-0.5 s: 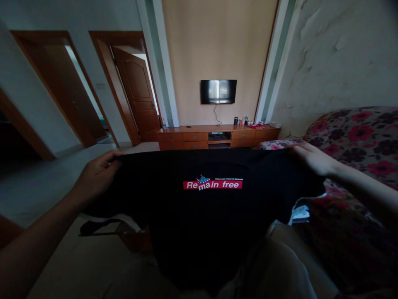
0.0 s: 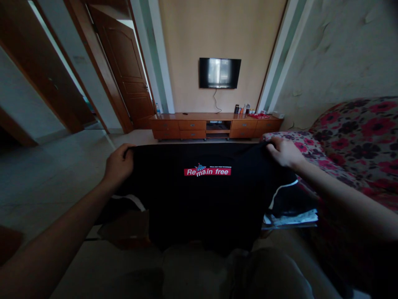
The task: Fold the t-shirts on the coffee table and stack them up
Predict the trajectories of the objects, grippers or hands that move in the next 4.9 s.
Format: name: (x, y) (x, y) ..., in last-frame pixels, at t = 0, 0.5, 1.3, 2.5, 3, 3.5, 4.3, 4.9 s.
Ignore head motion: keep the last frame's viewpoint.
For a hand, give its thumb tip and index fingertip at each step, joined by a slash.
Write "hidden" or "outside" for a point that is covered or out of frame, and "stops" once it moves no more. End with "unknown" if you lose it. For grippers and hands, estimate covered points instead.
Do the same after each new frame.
left hand: (134, 151)/(139, 147) (168, 163)/(168, 163) (188, 176)/(188, 170) (187, 208)/(183, 198) (175, 197)/(170, 195) (167, 190)/(165, 189) (163, 190)/(158, 185) (165, 189)/(160, 185)
right hand: (268, 145)/(269, 147) (242, 162)/(244, 162) (219, 173)/(221, 165) (220, 203)/(227, 193) (232, 194)/(236, 189) (242, 189)/(246, 183) (222, 208)/(223, 199) (222, 208)/(223, 199)

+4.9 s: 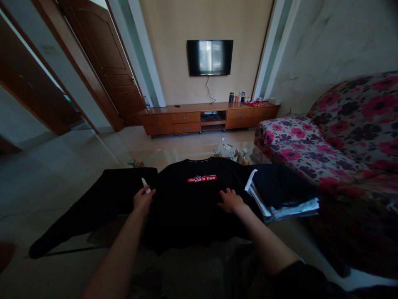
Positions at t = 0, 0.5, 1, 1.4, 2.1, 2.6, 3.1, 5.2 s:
left hand: (156, 190)/(150, 186) (173, 198)/(169, 179) (176, 200)/(176, 189) (174, 193)/(175, 184) (178, 174)/(174, 169) (173, 169)/(173, 166) (169, 166)/(167, 167) (180, 186)/(175, 177)
right hand: (219, 205)/(219, 194) (219, 205)/(219, 195) (220, 205)/(219, 195) (218, 205)/(219, 195) (211, 202)/(213, 193) stops

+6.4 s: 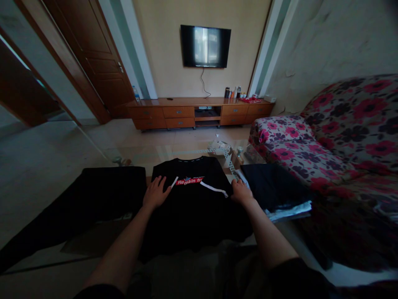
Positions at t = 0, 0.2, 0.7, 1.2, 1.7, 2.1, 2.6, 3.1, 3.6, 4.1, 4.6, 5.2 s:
black t-shirt with red "Remain free" print: (193, 204) (194, 204) (194, 205) (194, 205) (194, 206) (194, 208) (191, 213) (191, 211) (191, 211) (191, 211) (192, 209) (194, 205)
left hand: (170, 187)/(165, 178) (170, 187)/(165, 178) (170, 187)/(165, 178) (170, 187)/(165, 178) (170, 187)/(165, 178) (171, 190)/(166, 180) (169, 200)/(163, 189) (169, 200)/(163, 189) unknown
right hand: (233, 197)/(233, 185) (238, 193)/(235, 186) (238, 190)/(235, 188) (234, 194)/(232, 192) (231, 198)/(229, 194) (225, 190)/(228, 190) (215, 184)/(220, 175) (213, 178)/(219, 170) (213, 173)/(222, 167) (215, 170)/(224, 165) (212, 171)/(220, 164) (220, 167)/(216, 162)

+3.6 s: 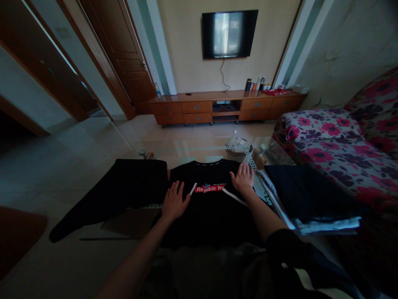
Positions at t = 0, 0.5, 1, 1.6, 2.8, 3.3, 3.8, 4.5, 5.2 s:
right hand: (233, 172)/(243, 166) (236, 169)/(245, 164) (232, 169)/(241, 163) (240, 166)/(236, 160) (244, 163)/(245, 164) (241, 163)/(236, 158) (228, 174)/(228, 172) (247, 160)/(242, 155) (246, 170)/(250, 171)

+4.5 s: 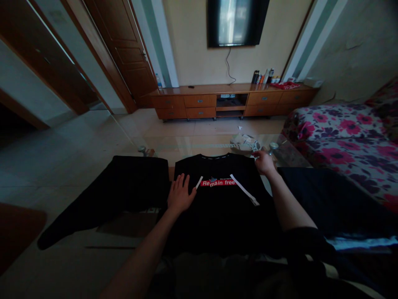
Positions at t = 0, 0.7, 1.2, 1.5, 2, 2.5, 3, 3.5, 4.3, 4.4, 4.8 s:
black t-shirt with red "Remain free" print: (218, 206) (218, 206) (218, 206) (218, 206) (218, 206) (218, 206) (218, 205) (219, 207) (220, 220) stops
right hand: (258, 161)/(253, 155) (256, 172)/(261, 174) unknown

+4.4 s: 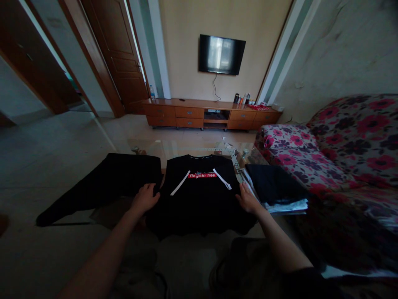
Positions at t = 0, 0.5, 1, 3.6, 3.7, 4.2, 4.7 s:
left hand: (158, 191)/(155, 184) (160, 213)/(157, 199) (150, 213)/(142, 219) (161, 207)/(150, 214) (160, 202)/(152, 210) (162, 195)/(162, 184) (161, 198)/(162, 179)
right hand: (238, 194)/(240, 183) (229, 193)/(236, 183) (248, 199)/(254, 199) (244, 206)/(246, 199) (243, 199)/(246, 193) (244, 191)/(242, 177) (242, 196)/(241, 177)

